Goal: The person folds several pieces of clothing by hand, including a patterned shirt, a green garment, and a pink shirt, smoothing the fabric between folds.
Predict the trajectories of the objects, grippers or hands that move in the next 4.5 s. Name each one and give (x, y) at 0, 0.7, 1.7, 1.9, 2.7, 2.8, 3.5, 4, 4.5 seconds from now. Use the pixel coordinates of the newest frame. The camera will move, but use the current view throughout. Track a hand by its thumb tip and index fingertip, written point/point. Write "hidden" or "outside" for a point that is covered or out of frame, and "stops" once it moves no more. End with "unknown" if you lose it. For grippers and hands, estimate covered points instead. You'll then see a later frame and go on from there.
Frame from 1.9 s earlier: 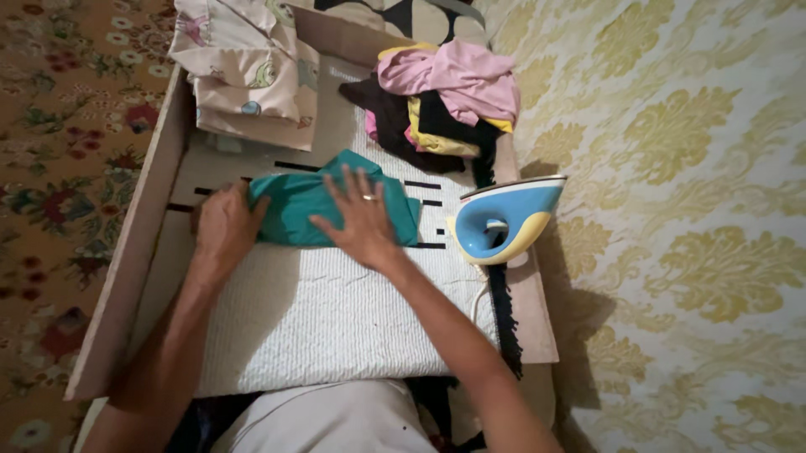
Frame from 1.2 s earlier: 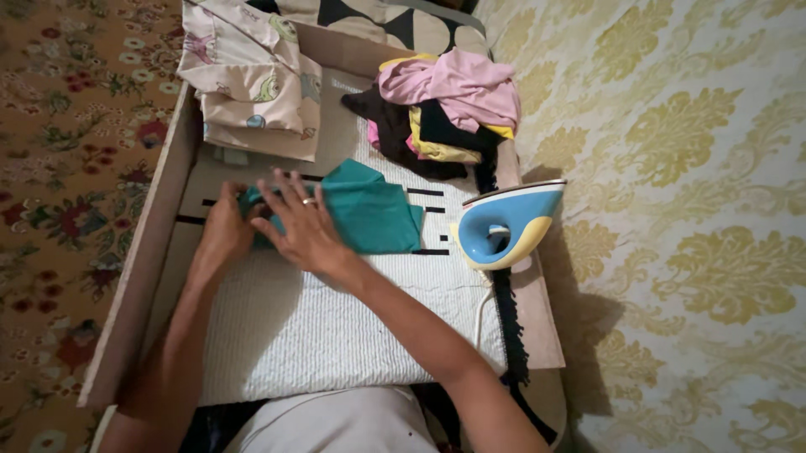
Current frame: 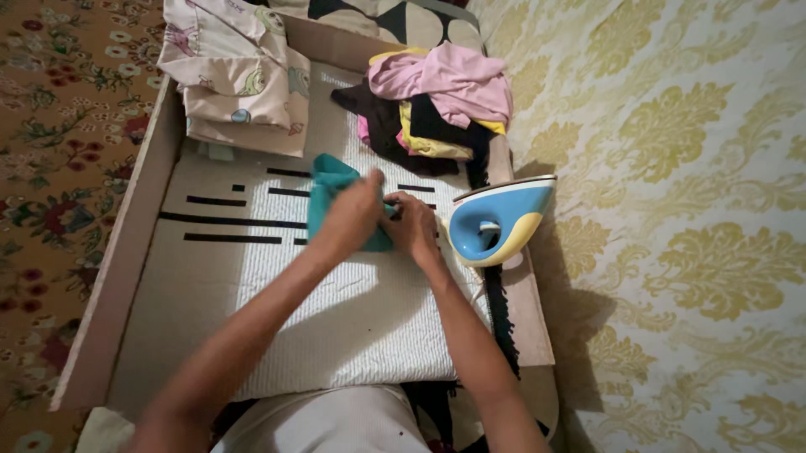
teal green garment: (343, 201) (341, 205) (328, 199) (334, 203) (216, 54) (215, 56) (228, 43) (196, 40) (196, 40)
pink printed T-shirt: (445, 82) (445, 82) (445, 82) (445, 82) (445, 82) (445, 82) (449, 81) (445, 73) (405, 139)
left hand: (374, 199)/(379, 182) (333, 197)/(342, 182) (331, 213)/(303, 196) (328, 213)/(311, 196) (251, 88)/(200, 90) (260, 103)/(201, 98) (288, 105)/(252, 64) (338, 108)/(309, 49) (364, 147)/(365, 105)
right hand: (378, 216)/(387, 202) (381, 199)/(388, 176) (334, 228)/(347, 183) (338, 227)/(353, 188) (370, 220)/(389, 185) (369, 223)/(388, 188) (421, 87)/(465, 69) (447, 53)/(447, 60) (447, 121)/(470, 91)

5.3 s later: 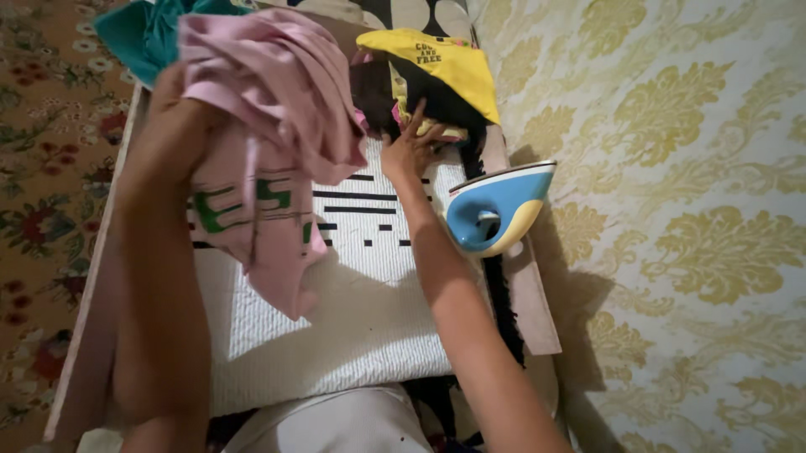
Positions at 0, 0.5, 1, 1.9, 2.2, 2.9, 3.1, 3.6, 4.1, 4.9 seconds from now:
pink printed T-shirt: (268, 138) (306, 191) (317, 191) (320, 250) (314, 257) (310, 221) (316, 207) (302, 280) (378, 208) (306, 221)
left hand: (223, 83)/(236, 69) (326, 122)/(331, 116) (288, 110)/(309, 123) (327, 208)/(341, 164) (314, 238)/(326, 194) (118, 164)/(111, 122) (95, 155)/(94, 115) (130, 192)/(167, 178) (389, 247)/(379, 155) (254, 151)/(289, 145)
right hand: (382, 135)/(428, 102) (343, 175)/(339, 126) (370, 151)/(376, 120) (402, 244)/(405, 134) (378, 295)/(366, 272) (523, 154)/(508, 156) (503, 157)/(503, 139) (538, 257)/(531, 266) (463, 191)/(454, 142) (355, 259)/(355, 204)

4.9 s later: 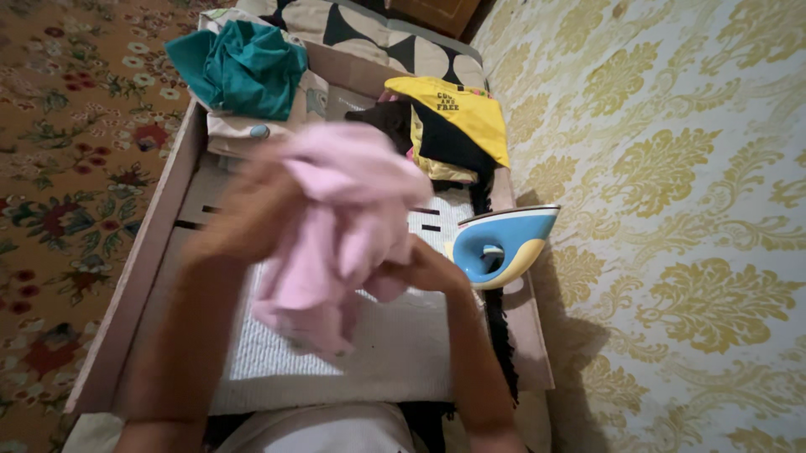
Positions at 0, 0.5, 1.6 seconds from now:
pink printed T-shirt: (343, 226) (353, 295) (349, 236)
left hand: (314, 160)/(341, 159) (191, 180)/(232, 141) (306, 317)/(317, 311)
right hand: (376, 269)/(382, 218) (506, 182)/(551, 156) (419, 329)/(421, 321)

